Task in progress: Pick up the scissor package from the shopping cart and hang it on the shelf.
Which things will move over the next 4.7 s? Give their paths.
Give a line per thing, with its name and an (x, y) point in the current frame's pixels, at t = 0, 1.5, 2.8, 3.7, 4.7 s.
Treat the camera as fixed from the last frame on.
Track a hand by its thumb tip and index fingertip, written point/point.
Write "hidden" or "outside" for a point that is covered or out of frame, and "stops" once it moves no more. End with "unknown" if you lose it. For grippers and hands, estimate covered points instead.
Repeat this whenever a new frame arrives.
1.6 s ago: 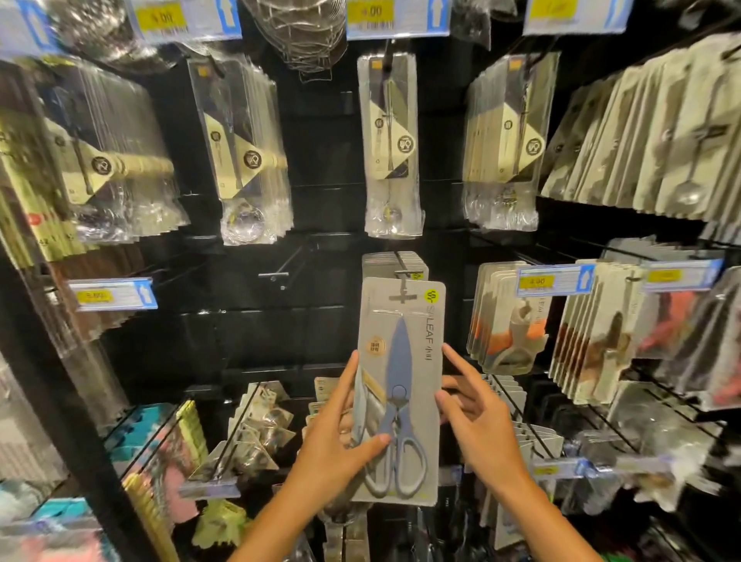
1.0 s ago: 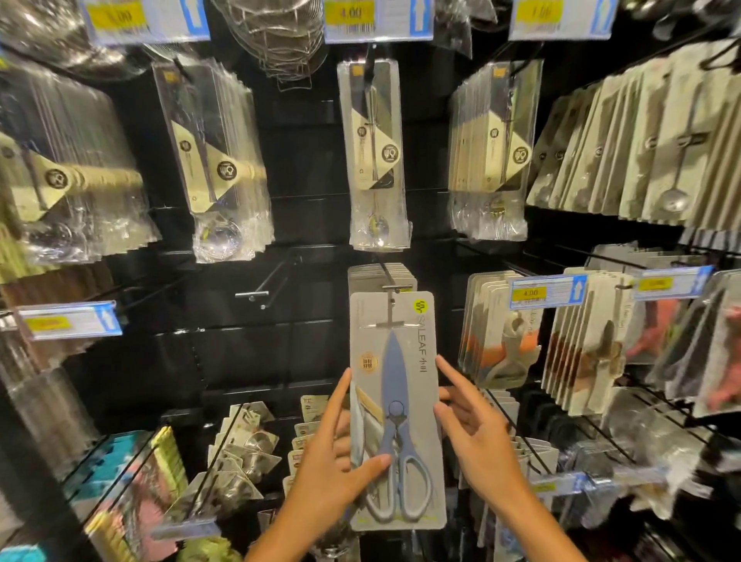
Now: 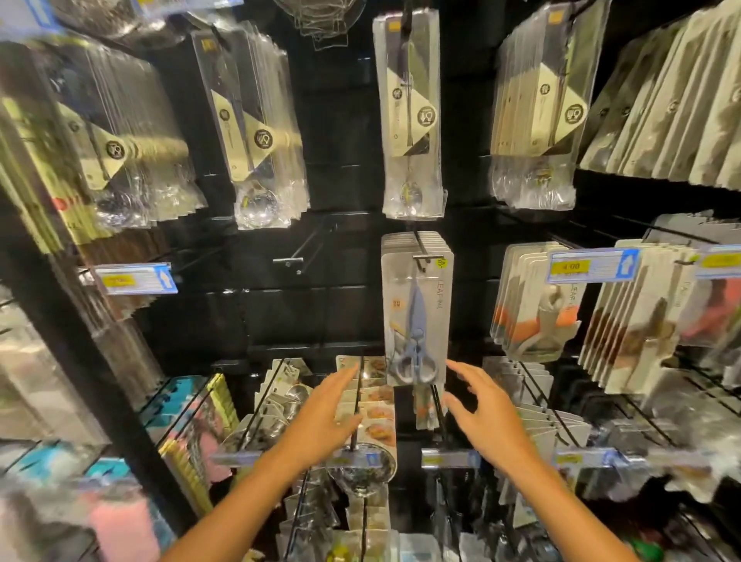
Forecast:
left hand: (364, 415)/(359, 364) outside outside outside outside
right hand: (445, 396)/(447, 363) outside outside outside outside

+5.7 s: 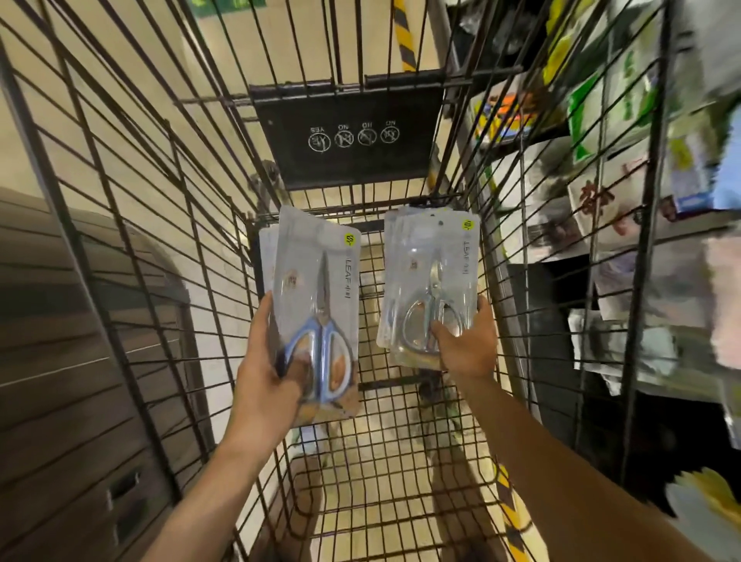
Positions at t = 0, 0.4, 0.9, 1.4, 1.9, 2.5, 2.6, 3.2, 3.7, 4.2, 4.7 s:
packaged blue-handled scissors: (318, 315) (289, 342) hidden hidden hidden hidden hidden hidden hidden hidden hidden
packaged blue-handled scissors: (435, 290) (422, 362) outside hidden hidden hidden hidden hidden hidden hidden hidden
left hand: (305, 356)/(281, 292) (266, 388)/(239, 307) unknown
right hand: (432, 322)/(473, 296) (424, 400)/(440, 355) outside unknown

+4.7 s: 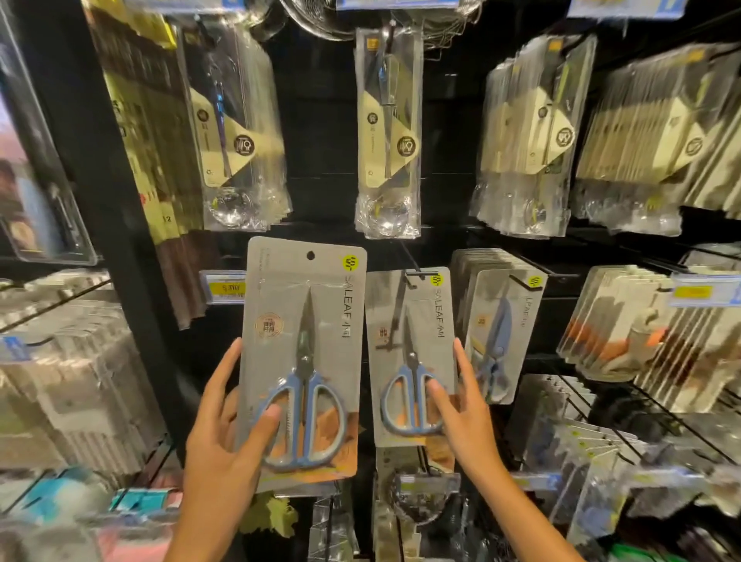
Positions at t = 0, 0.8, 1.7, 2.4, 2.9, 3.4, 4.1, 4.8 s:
packaged blue-handled scissors: (303, 363) (301, 351) (369, 406) (414, 386) (408, 355) (397, 307) (400, 299) hidden
packaged blue-handled scissors: (411, 356) (388, 307) (398, 253) (398, 253) (398, 253) (398, 253) (398, 253) hidden
left hand: (281, 408)/(240, 342) (277, 394)/(239, 327) (349, 455)/(310, 377) (390, 424)/(360, 349) (389, 407)/(362, 338) (388, 345)/(365, 301) (346, 418)/(343, 379) outside
right hand: (434, 382)/(457, 339) (406, 340)/(428, 319) (428, 422)/(432, 369) (467, 396)/(466, 352) (432, 389)/(453, 334) (406, 338)/(431, 293) (383, 418)/(372, 393) outside

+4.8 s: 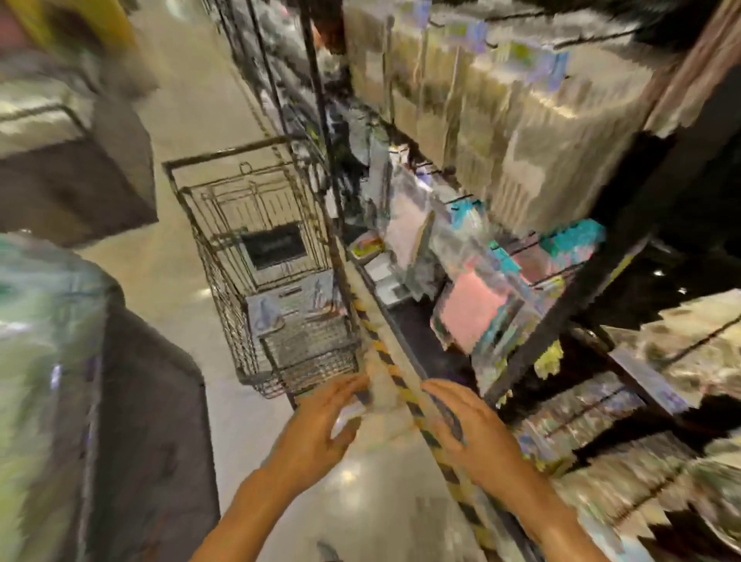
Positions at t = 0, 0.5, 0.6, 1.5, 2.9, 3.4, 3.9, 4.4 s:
packaged blue-handled scissors: (313, 294) (313, 294) (313, 294) (313, 294) (311, 293) (309, 294) (283, 297) (263, 291)
packaged blue-handled scissors: hidden hidden hidden hidden hidden (298, 273) (298, 273) (305, 288)
left hand: (362, 419)/(372, 377) (169, 461)/(173, 428) (173, 444)/(178, 413) (250, 324)/(248, 311) (282, 327)/(282, 321) (289, 316)/(288, 310) (279, 302)/(266, 290) (261, 299)/(249, 283)
right hand: (430, 418)/(422, 387) (290, 423)/(290, 397) (286, 411)/(286, 387) (303, 306)/(307, 298) (315, 300)/(328, 299) (315, 303)/(322, 295) (298, 309)/(301, 301) (304, 304)/(320, 288)

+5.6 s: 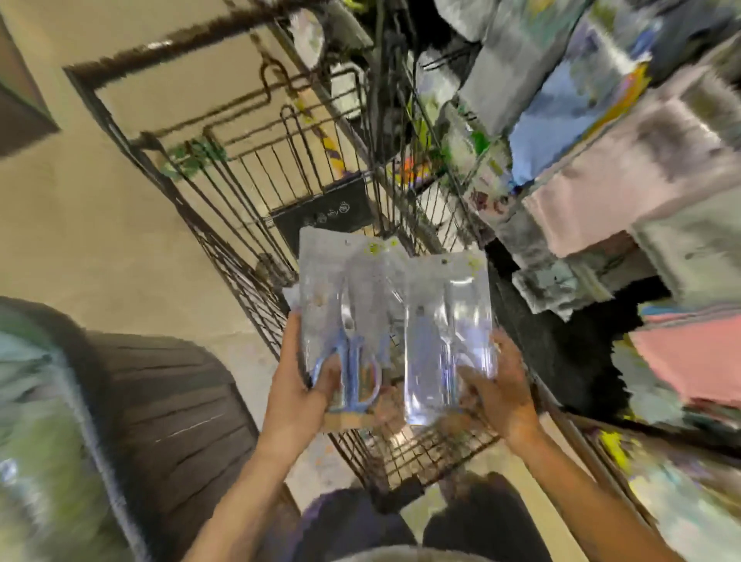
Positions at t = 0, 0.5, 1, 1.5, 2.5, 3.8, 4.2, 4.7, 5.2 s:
packaged blue-handled scissors: (344, 328) (533, 544) outside hidden hidden hidden hidden hidden hidden
packaged blue-handled scissors: (448, 337) outside outside hidden hidden hidden hidden hidden hidden
left hand: (336, 357)/(302, 305) outside/(448, 454) outside unknown
right hand: (471, 372)/(475, 342) outside/(737, 507) outside unknown

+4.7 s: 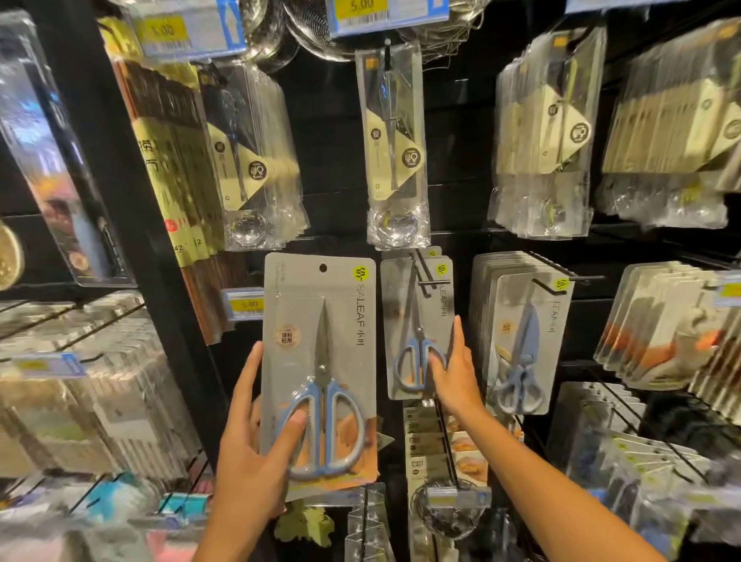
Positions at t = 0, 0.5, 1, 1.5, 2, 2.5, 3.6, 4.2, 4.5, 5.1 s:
packaged blue-handled scissors: (321, 374) (355, 405) (415, 419) (444, 403) (426, 359) (417, 320) (408, 321) hidden hidden hidden
packaged blue-handled scissors: (418, 328) (421, 274) (421, 274) (421, 274) (421, 274) hidden hidden hidden hidden hidden
left hand: (309, 411)/(262, 343) (342, 443)/(295, 374) (402, 461)/(351, 384) (425, 439)/(382, 364) (414, 414)/(379, 350) (409, 365)/(384, 314) outside unknown
right hand: (433, 352)/(459, 316) (419, 397)/(426, 345) (464, 416)/(469, 358) (492, 393)/(490, 347) (433, 398)/(470, 334) (421, 352)/(454, 299) outside outside outside outside

